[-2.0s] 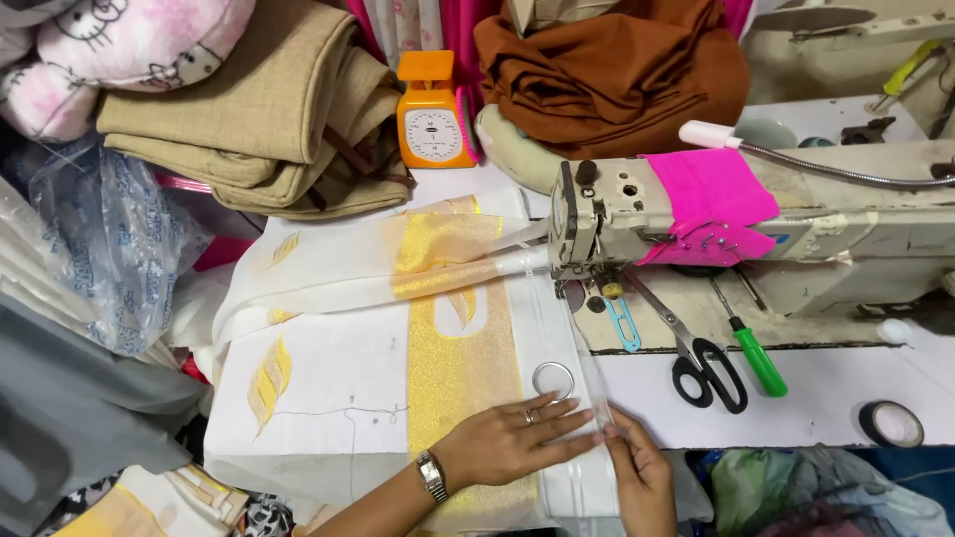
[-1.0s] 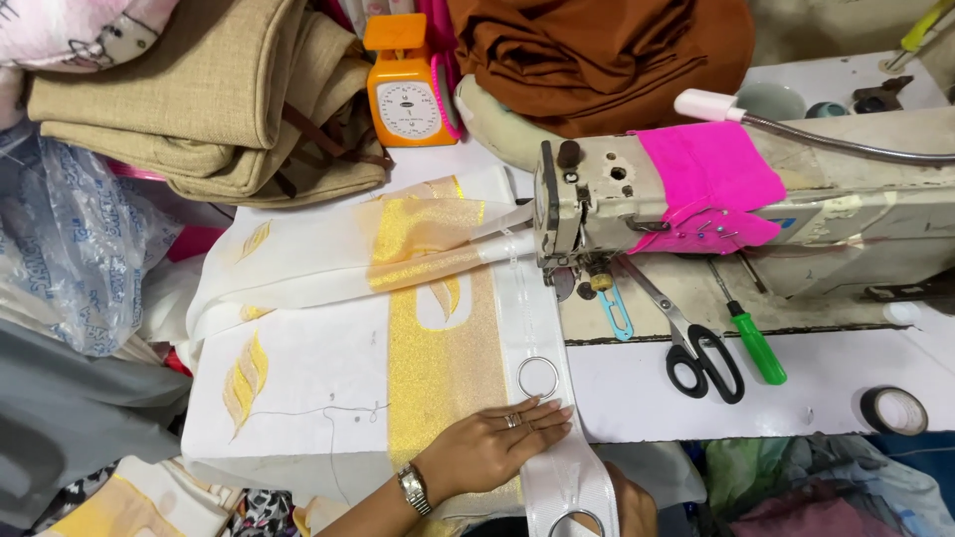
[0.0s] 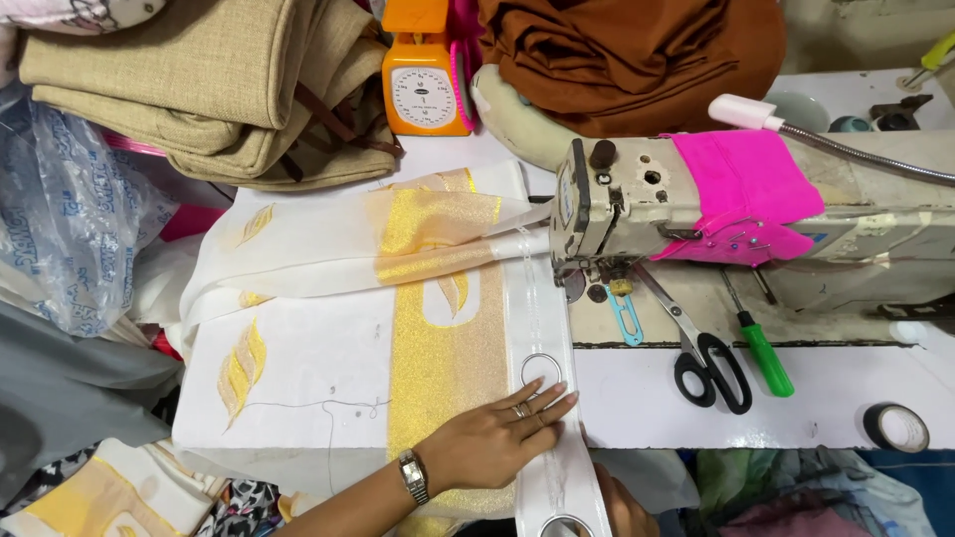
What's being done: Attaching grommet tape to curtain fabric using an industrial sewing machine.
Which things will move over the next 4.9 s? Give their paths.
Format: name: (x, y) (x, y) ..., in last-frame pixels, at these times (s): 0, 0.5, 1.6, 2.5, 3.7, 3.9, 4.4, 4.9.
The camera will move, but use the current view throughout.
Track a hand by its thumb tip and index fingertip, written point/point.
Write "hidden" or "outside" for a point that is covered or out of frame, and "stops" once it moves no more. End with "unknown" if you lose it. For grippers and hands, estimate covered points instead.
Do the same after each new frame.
sheer white curtain with gold band and leaves: (376, 340) (372, 329) (377, 319) (376, 318) (374, 327) (365, 332) (374, 318) (390, 312)
white grommet tape with metal rings: (545, 385) (544, 372) (545, 357) (543, 358) (558, 344) (565, 349) (544, 358) (533, 378)
left hand: (538, 432)/(545, 430) (532, 402)/(536, 401) (533, 387)/(569, 359) (531, 380)/(562, 350) (278, 401)/(206, 379) (264, 290)/(221, 253) (359, 322)/(344, 272) (547, 379)/(562, 325)
right hand: (575, 506)/(595, 462) (576, 465)/(580, 407) (581, 451)/(589, 442) (573, 456)/(589, 428) (609, 425)/(626, 382) (632, 439)/(630, 385) (580, 449)/(575, 412) (584, 453)/(579, 414)

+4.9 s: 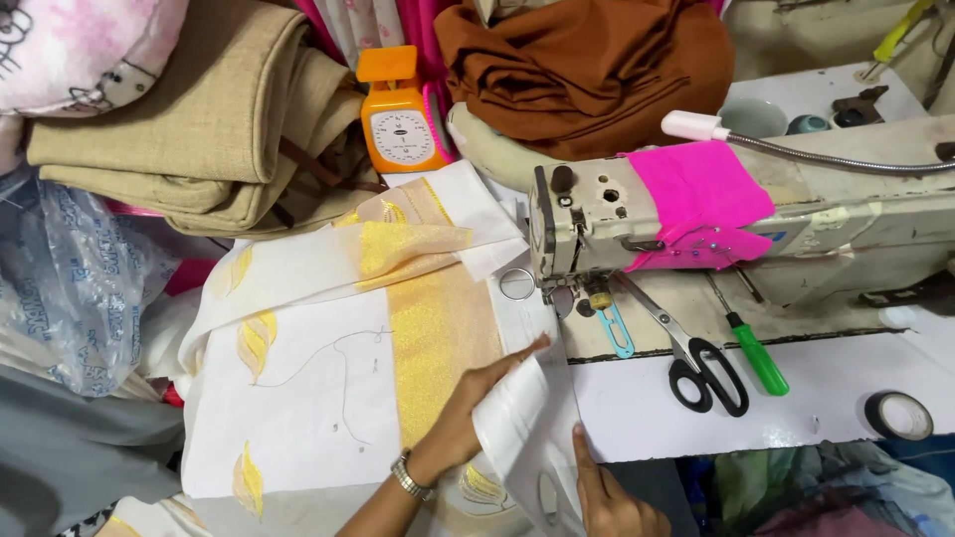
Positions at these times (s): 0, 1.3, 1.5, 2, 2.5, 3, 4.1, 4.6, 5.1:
sheer white curtain with gold band and leaves: (380, 343) (372, 341) (370, 340) (355, 332) (390, 320) (362, 360) (367, 362) (362, 365) (357, 363)
white grommet tape with metal rings: (525, 395) (536, 376) (536, 369) (525, 360) (531, 370) (531, 372) (536, 400) (536, 392) (535, 382)
left hand: (533, 394)/(543, 341) (543, 393)/(550, 345) (534, 381)/(548, 333) (491, 404)/(491, 352) (286, 340)/(277, 314) (367, 359)/(365, 309) (532, 453)/(562, 422) (518, 440)/(555, 411) (513, 415)/(548, 379)
right hand: (586, 466)/(576, 428) (573, 435)/(581, 411) (579, 423)/(583, 416) (574, 420)/(586, 378) (581, 449)/(595, 408) (555, 461)/(567, 427) (571, 500)/(584, 475) (571, 491)/(584, 465) (570, 450)/(585, 428)

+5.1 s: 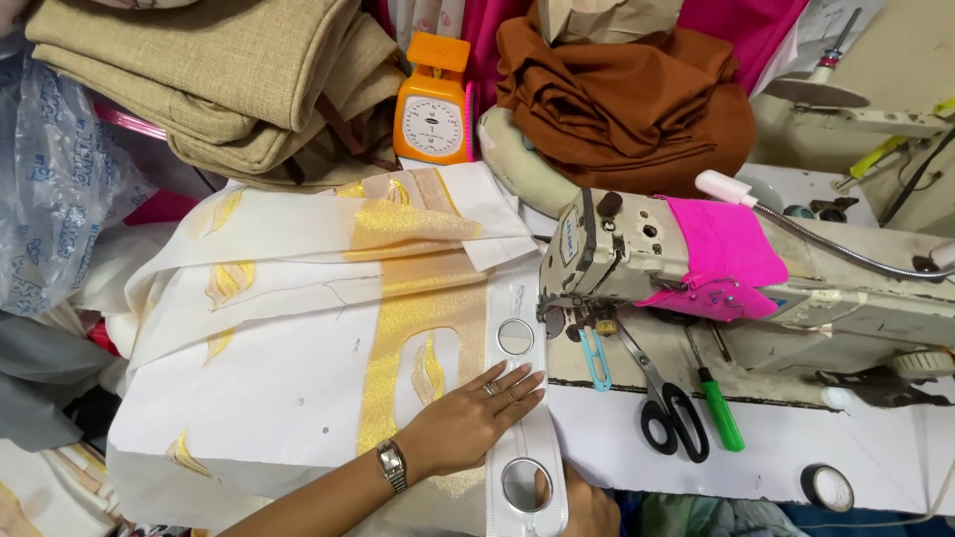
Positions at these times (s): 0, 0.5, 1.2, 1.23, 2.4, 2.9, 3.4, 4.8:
sheer white curtain with gold band and leaves: (343, 340) (345, 337) (349, 347) (345, 345) (380, 344) (362, 348) (350, 349) (338, 354)
white grommet tape with metal rings: (521, 395) (521, 380) (527, 389) (525, 388) (538, 408) (527, 408) (520, 398) (520, 373)
left hand: (498, 423)/(541, 394) (504, 384)/(541, 356) (226, 366)/(162, 322) (229, 353)/(168, 308) (522, 475)/(567, 448) (513, 489)/(555, 461) (510, 471)/(547, 434) (445, 425)/(423, 358)
right hand: (540, 468)/(554, 450) (545, 427)/(547, 444) (575, 478)/(582, 451) (573, 482)/(579, 453) unknown

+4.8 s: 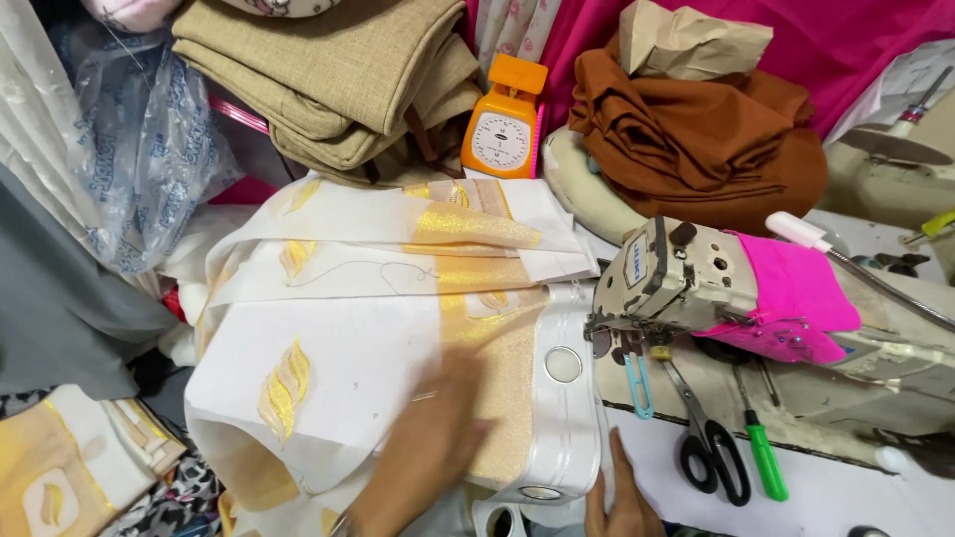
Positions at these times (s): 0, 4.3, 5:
sheer white curtain with gold band and leaves: (395, 343) hidden (428, 360)
white grommet tape with metal rings: (564, 385) hidden (591, 474)
left hand: (489, 424)/(477, 356) (386, 352)/(401, 331) outside/(599, 502)

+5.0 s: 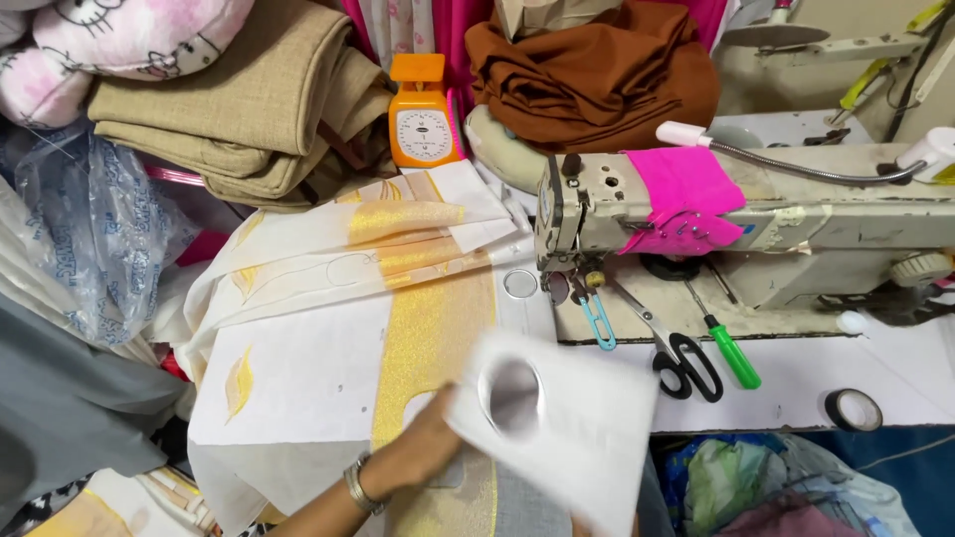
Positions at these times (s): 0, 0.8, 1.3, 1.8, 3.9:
sheer white curtain with gold band and leaves: (373, 340) (362, 429) (372, 402) (373, 379) (374, 372)
white grommet tape with metal rings: (545, 403) (539, 476) (542, 452) (537, 415) (536, 412)
left hand: (528, 456)/(545, 420) outside outside (496, 375)/(482, 330) (516, 322)/(516, 311)
right hand: (558, 472)/(558, 470) outside outside outside outside

